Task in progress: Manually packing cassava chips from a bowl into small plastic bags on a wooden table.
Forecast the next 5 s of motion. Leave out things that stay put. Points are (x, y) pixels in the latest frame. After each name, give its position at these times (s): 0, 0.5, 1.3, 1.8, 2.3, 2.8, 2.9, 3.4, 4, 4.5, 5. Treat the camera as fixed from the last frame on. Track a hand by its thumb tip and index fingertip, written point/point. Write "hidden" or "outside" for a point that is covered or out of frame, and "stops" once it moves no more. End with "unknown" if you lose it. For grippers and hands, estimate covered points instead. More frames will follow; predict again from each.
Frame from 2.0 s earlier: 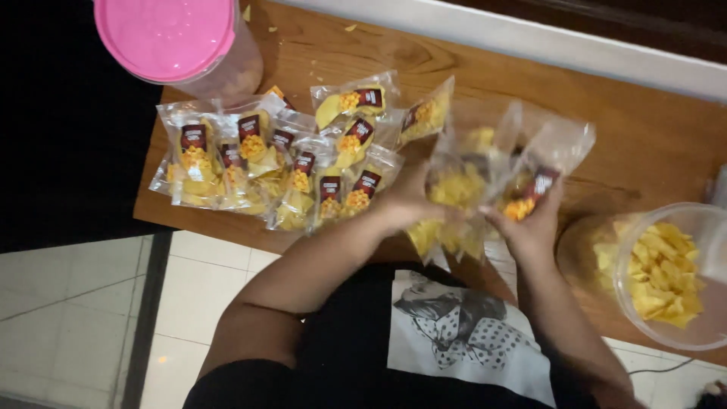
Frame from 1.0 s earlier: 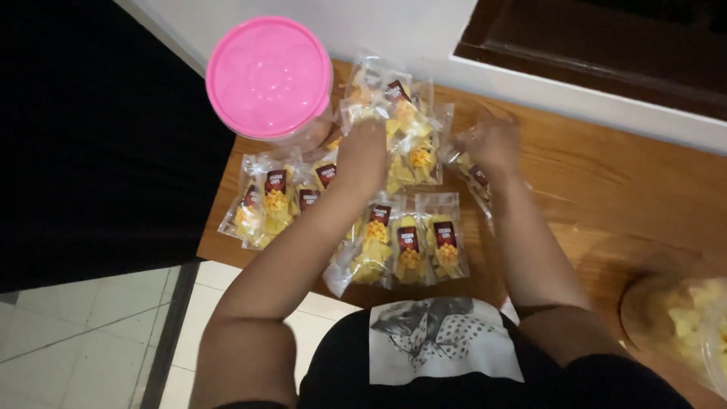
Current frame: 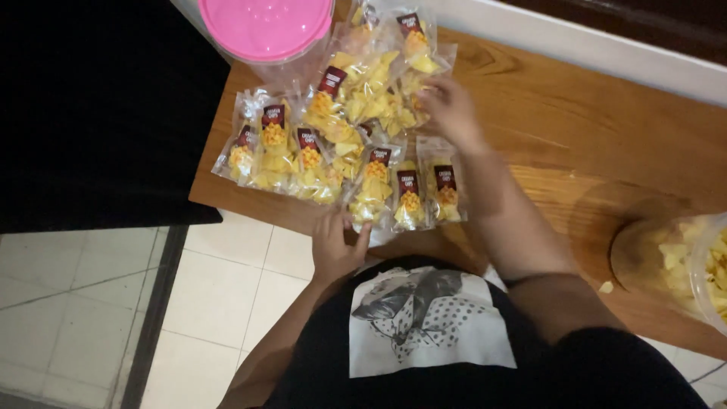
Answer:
pair of filled chip bags: (426, 187) (435, 190) (373, 74) (380, 44) (353, 42) stops
left hand: (369, 225)/(354, 227) (424, 231)/(424, 239) (338, 129)/(332, 102) (351, 88)/(344, 72) (515, 198)/(521, 172) outside outside outside outside outside outside
right hand: (419, 91)/(422, 81) (436, 208)/(451, 197) (353, 100)/(374, 94) (381, 60)/(386, 77) (535, 254)/(528, 233) outside outside outside outside outside outside

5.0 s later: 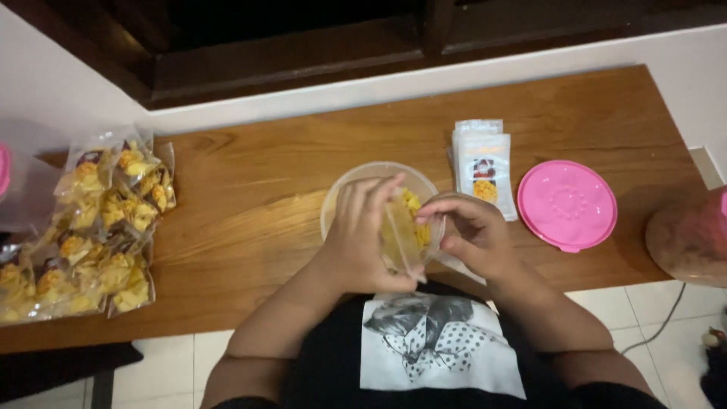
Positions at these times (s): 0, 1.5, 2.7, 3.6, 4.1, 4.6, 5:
clear labeled zip bag: (409, 233) (416, 212) (434, 192) (428, 162) (433, 201) (405, 181) (358, 195)
left hand: (421, 279)/(400, 175) (415, 240)/(397, 247) (396, 225)/(396, 199) (399, 215)/(395, 181) (395, 226)/(398, 211) (391, 230)/(380, 206) (366, 227)/(384, 206)
right hand: (432, 250)/(420, 213) (400, 252)/(397, 247) (392, 218)/(411, 219) (401, 207)/(410, 206) (396, 214)/(418, 235) (405, 218)/(412, 221) (391, 208)/(404, 197)

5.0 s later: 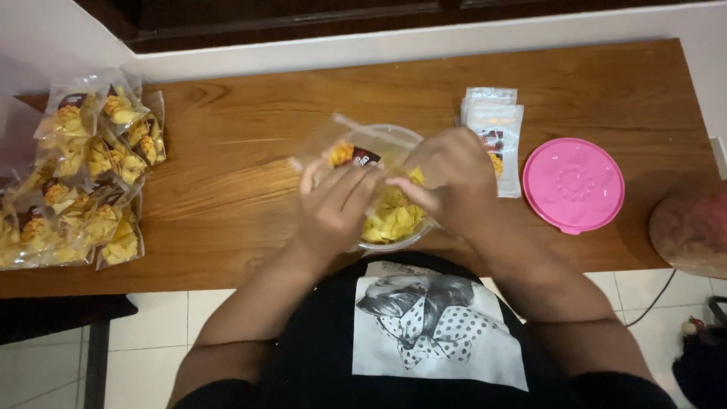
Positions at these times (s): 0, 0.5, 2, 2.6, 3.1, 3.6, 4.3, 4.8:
clear labeled zip bag: (358, 157) (377, 160) (413, 175) (369, 205) (354, 188) (366, 181) (297, 200) (303, 203)
left hand: (365, 191)/(385, 171) (411, 224)/(385, 178) (386, 201)/(381, 209) (417, 237)/(410, 165) (394, 191)/(404, 151) (334, 185)/(336, 147) (317, 201)/(274, 141) (336, 221)/(318, 162)
right hand: (392, 172)/(407, 162) (394, 197)/(391, 197) (407, 196)/(423, 210) (409, 206)/(402, 211) (378, 223)/(387, 203) (396, 186)/(388, 185) (384, 238)/(372, 186) (389, 224)/(384, 185)

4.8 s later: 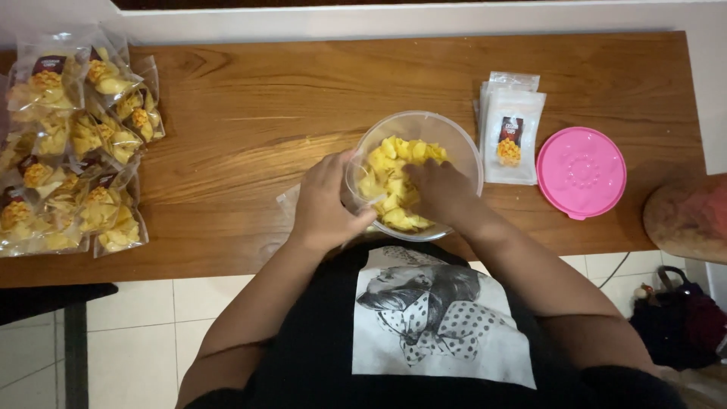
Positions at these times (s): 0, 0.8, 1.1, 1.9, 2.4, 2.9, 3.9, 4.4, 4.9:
clear labeled zip bag: (338, 193) (371, 193) (370, 196) (377, 195) (388, 194) (380, 188) (343, 199) stops
left hand: (370, 212)/(357, 151) (409, 212)/(398, 150) (417, 211)/(398, 151) (417, 216)/(414, 163) (421, 215)/(390, 153) (411, 198)/(385, 145) (360, 196)/(314, 136) (359, 201)/(325, 140) (368, 221)/(356, 152)
right hand: (412, 211)/(406, 172) (421, 191)/(421, 174) (433, 183)/(434, 161) (422, 197)/(434, 176) (447, 160)/(431, 155) (399, 203)/(406, 169) (383, 224)/(374, 164) (396, 205)/(379, 178) (407, 179)/(408, 157)

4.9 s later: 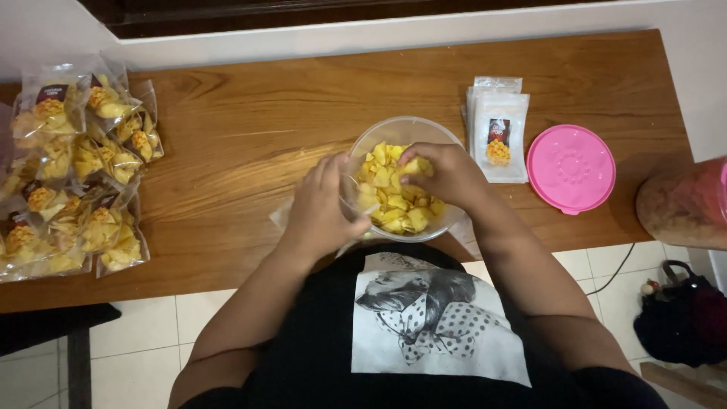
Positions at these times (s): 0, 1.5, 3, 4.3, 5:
clear labeled zip bag: (335, 202) (364, 199) (415, 180) (419, 171) (420, 148)
left hand: (365, 224)/(349, 157) (398, 213)/(384, 151) (448, 208)/(424, 121) (427, 198)/(418, 155) (383, 163)/(356, 117)
right hand: (400, 181)/(400, 161) (412, 187)/(409, 157) (435, 213)/(424, 162) (481, 169)/(468, 146) (459, 145)/(458, 137)

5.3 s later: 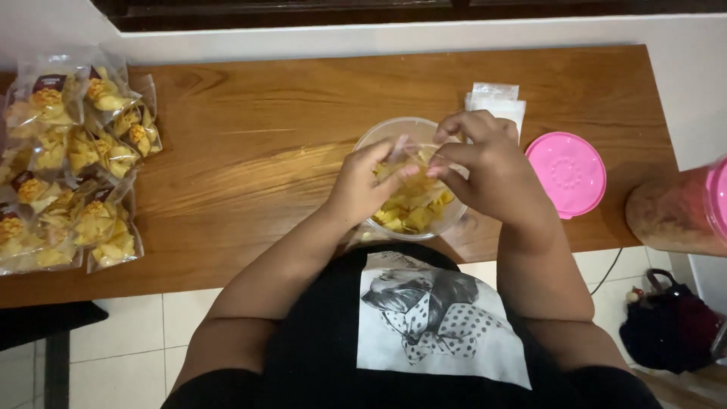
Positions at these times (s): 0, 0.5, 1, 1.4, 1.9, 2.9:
clear labeled zip bag: (411, 173) (430, 177) (426, 176) (420, 179) (420, 187) (447, 195)
left hand: (418, 168)/(413, 143) (416, 162)/(425, 151) (409, 164)/(419, 153) (414, 170)/(413, 156) (425, 171)/(428, 165) (442, 174)/(450, 171)
right hand: (434, 172)/(442, 170) (427, 171)/(430, 160) (453, 195)/(457, 176) (441, 189)/(444, 182) (428, 173)/(427, 170) (451, 175)/(469, 182)

